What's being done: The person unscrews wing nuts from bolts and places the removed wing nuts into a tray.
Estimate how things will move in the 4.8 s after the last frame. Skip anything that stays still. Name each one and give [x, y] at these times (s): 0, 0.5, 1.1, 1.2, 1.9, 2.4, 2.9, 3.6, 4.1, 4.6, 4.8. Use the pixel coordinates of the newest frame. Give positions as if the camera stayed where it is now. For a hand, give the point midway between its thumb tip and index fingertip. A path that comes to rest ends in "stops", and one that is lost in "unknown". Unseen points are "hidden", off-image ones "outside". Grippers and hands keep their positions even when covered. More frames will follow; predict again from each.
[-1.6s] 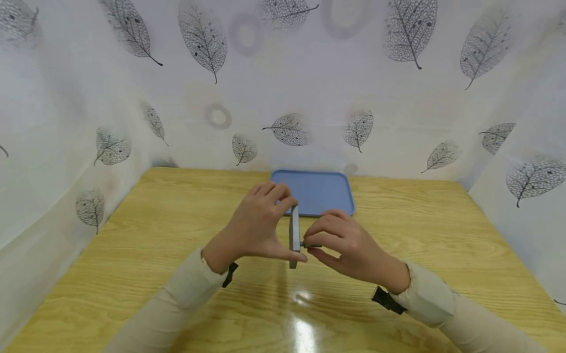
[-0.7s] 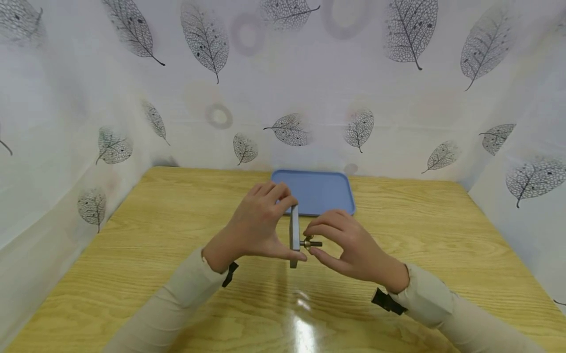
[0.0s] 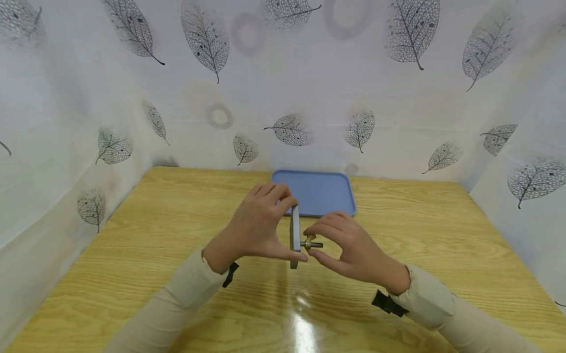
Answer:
right hand: [306, 245] [307, 247] [310, 251] [310, 254] [309, 241] [306, 242] [306, 243] [307, 255] [307, 262] [304, 249] [306, 253]

